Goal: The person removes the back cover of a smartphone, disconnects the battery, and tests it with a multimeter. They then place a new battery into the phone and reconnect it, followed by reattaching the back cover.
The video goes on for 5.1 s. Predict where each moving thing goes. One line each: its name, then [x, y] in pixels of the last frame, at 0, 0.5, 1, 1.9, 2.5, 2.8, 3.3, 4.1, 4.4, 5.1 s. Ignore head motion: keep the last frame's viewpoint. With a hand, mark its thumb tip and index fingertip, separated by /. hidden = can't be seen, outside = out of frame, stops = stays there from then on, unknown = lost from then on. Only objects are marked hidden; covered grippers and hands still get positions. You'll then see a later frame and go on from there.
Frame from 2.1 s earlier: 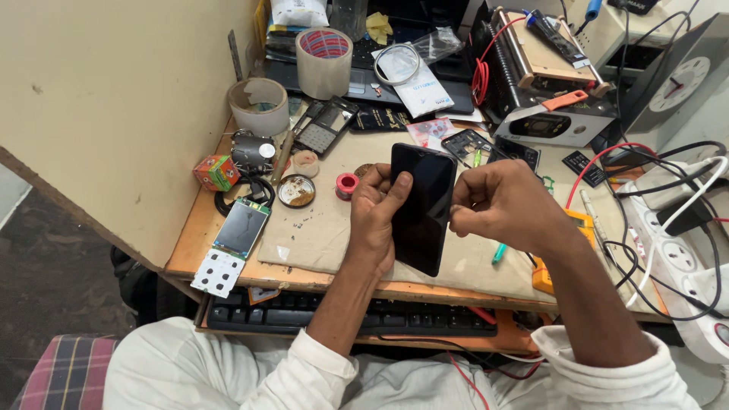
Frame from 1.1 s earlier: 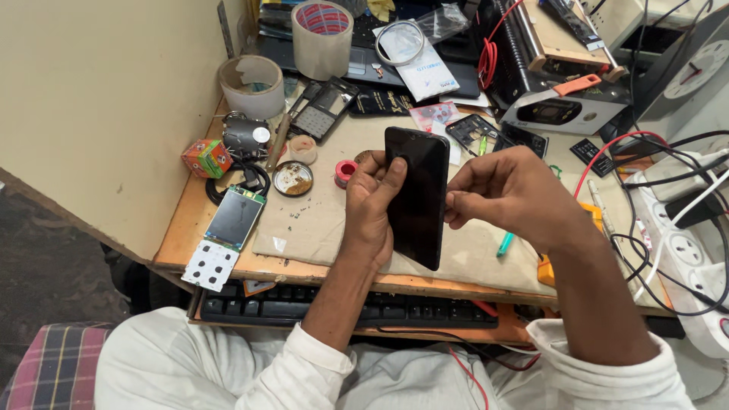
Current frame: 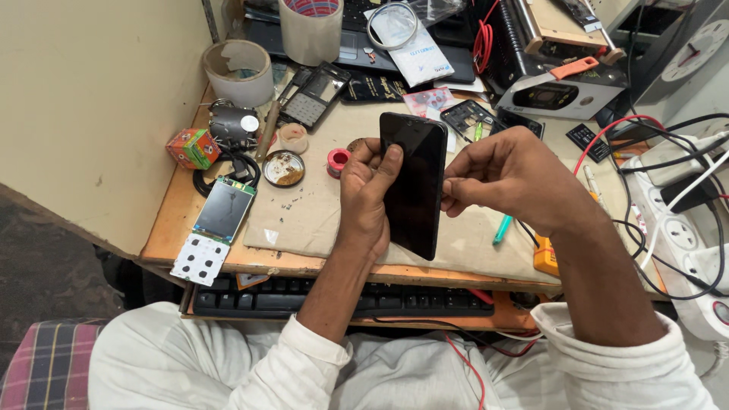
black smartphone without back cover: [412, 186] [415, 186] [419, 311] [427, 393] outside outside outside outside outside [405, 235]
left hand: [396, 147]/[395, 147] [399, 148]/[400, 148] [374, 282]/[385, 259] [364, 409]/[374, 397] outside outside outside outside outside [402, 212]/[404, 180]
right hand: [451, 190]/[444, 190] [456, 196]/[451, 195] [435, 338]/[444, 307] outside/[466, 381] outside outside outside outside outside/[456, 391] [440, 259]/[431, 254]

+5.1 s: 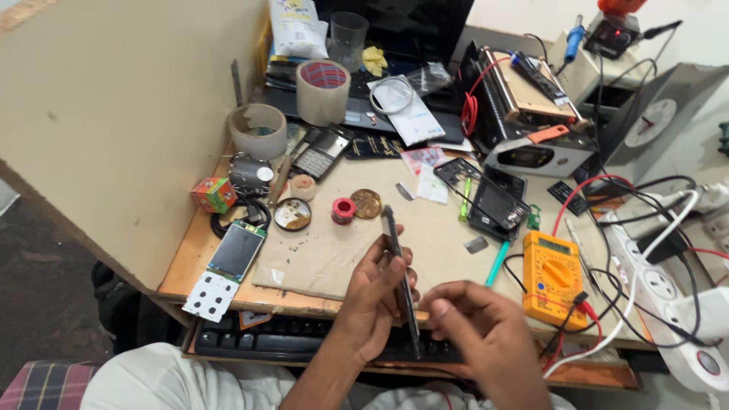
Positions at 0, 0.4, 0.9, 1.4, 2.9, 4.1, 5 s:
black smartphone without back cover: [402, 282] [416, 293] [427, 298] stops
left hand: [400, 260]/[401, 230] [432, 297]/[421, 241] [449, 307]/[431, 243] [452, 313]/[429, 244] [449, 311]/[430, 247] [443, 303]/[427, 248] [444, 303]/[424, 247]
right hand: [435, 306]/[426, 301] [435, 290]/[439, 295] [452, 299]/[455, 301] [449, 314]/[458, 308] [450, 308]/[455, 306] stops

